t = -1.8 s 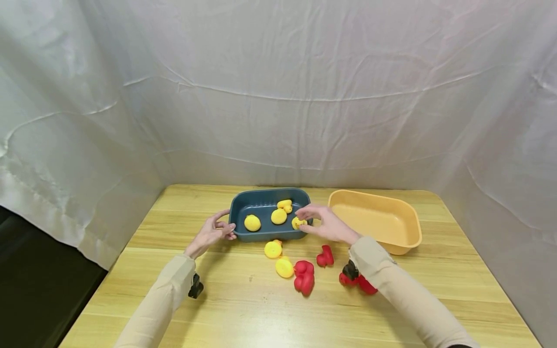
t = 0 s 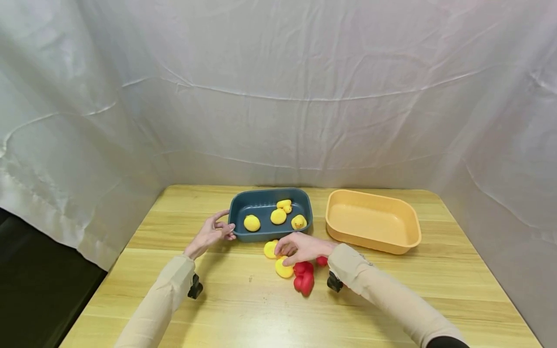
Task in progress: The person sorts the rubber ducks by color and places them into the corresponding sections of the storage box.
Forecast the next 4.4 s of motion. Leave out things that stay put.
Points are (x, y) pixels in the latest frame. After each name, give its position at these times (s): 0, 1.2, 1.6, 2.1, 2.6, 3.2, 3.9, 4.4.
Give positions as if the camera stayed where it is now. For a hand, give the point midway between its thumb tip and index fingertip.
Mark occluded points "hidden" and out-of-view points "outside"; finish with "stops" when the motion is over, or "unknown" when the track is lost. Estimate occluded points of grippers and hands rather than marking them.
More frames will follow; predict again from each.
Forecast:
yellow rubber duck: (285, 268) (285, 268) (284, 266) (280, 258) (277, 251) (275, 236) (274, 221) (271, 212)
right hand: (281, 260) (281, 263) (280, 260) (278, 254) (276, 248) (274, 232) (274, 215) (272, 206)

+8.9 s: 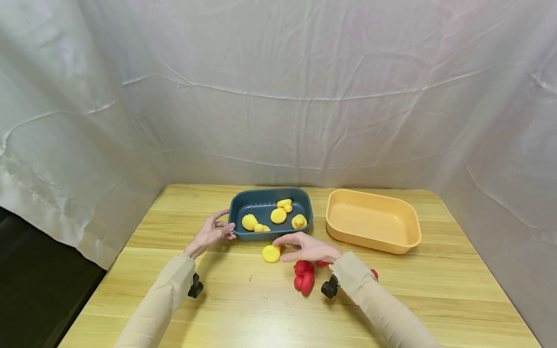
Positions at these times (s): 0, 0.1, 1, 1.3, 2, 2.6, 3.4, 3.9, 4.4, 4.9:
yellow rubber duck: (272, 253) (272, 254) (270, 257) (270, 258) (270, 259) (269, 259) (267, 252) (265, 243) (266, 228) (265, 213)
right hand: (278, 252) (278, 252) (276, 254) (275, 255) (273, 257) (273, 257) (271, 251) (269, 245) (272, 229) (270, 216)

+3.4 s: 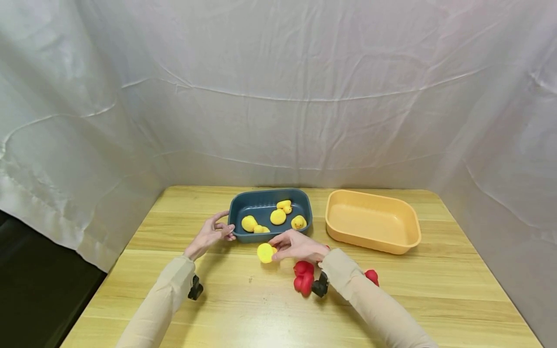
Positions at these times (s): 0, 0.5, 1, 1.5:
yellow rubber duck: (266, 253) (265, 244) (266, 229) (264, 214)
right hand: (271, 252) (268, 246) (271, 230) (269, 217)

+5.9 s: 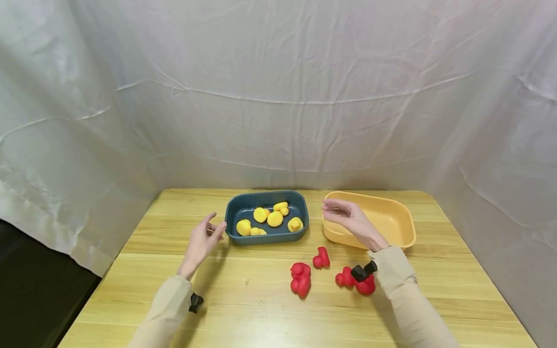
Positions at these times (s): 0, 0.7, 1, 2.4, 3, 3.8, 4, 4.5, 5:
red rubber duck: (300, 270) (300, 270) (300, 270) (300, 270) (301, 269) (296, 265) (295, 262) (295, 256) (298, 242)

